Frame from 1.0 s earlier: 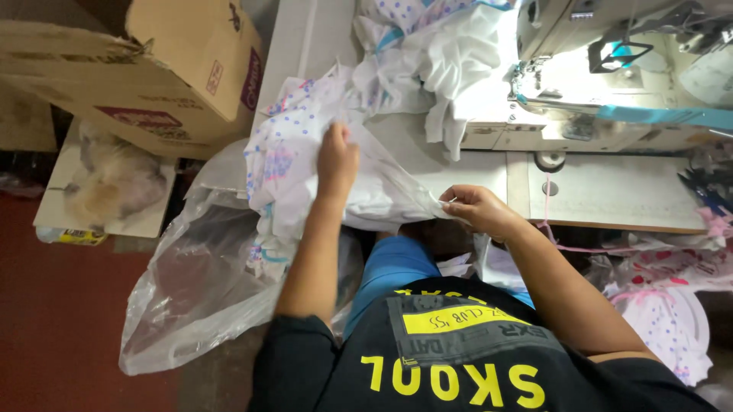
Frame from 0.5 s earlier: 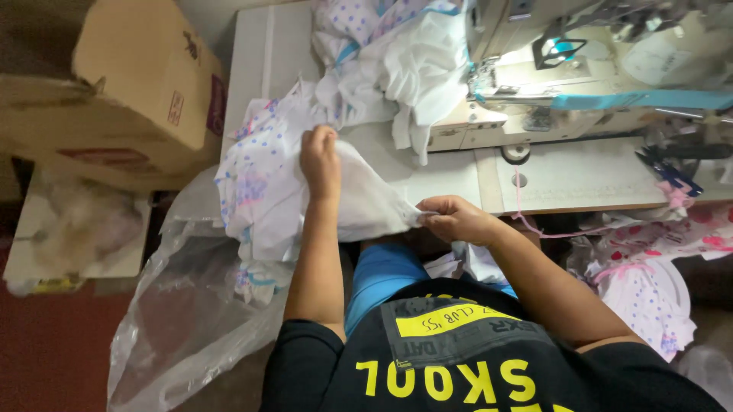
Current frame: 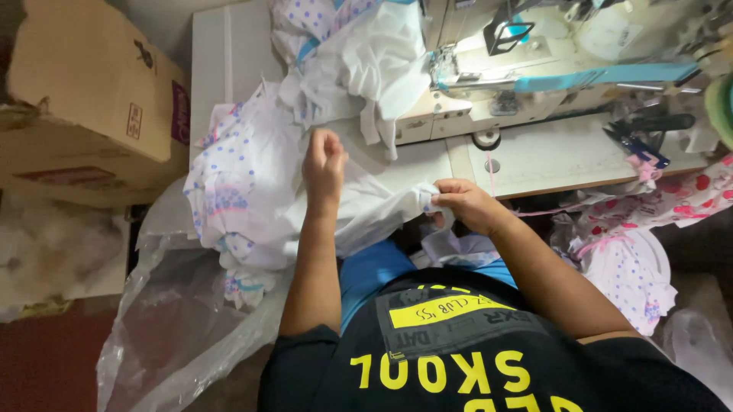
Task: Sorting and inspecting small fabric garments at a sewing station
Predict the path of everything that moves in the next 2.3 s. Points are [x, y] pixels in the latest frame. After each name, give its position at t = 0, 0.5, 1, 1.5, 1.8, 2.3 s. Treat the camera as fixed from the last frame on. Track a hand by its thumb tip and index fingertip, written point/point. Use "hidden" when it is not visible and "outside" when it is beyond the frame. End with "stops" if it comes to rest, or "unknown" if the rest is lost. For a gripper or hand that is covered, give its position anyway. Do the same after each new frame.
white fabric garment piece: [371, 212] [378, 217] [366, 215] [412, 174] [414, 182] [438, 182]
left hand: [347, 152]/[342, 138] [332, 99]/[331, 104] [312, 177]/[315, 181] [396, 96]/[398, 104] [426, 113]/[453, 97] [446, 122]/[443, 93]
right hand: [433, 201]/[429, 202] [426, 204]/[417, 192] [426, 210]/[412, 193] [445, 176]/[445, 171] [445, 185]/[447, 184] [473, 197]/[473, 205]

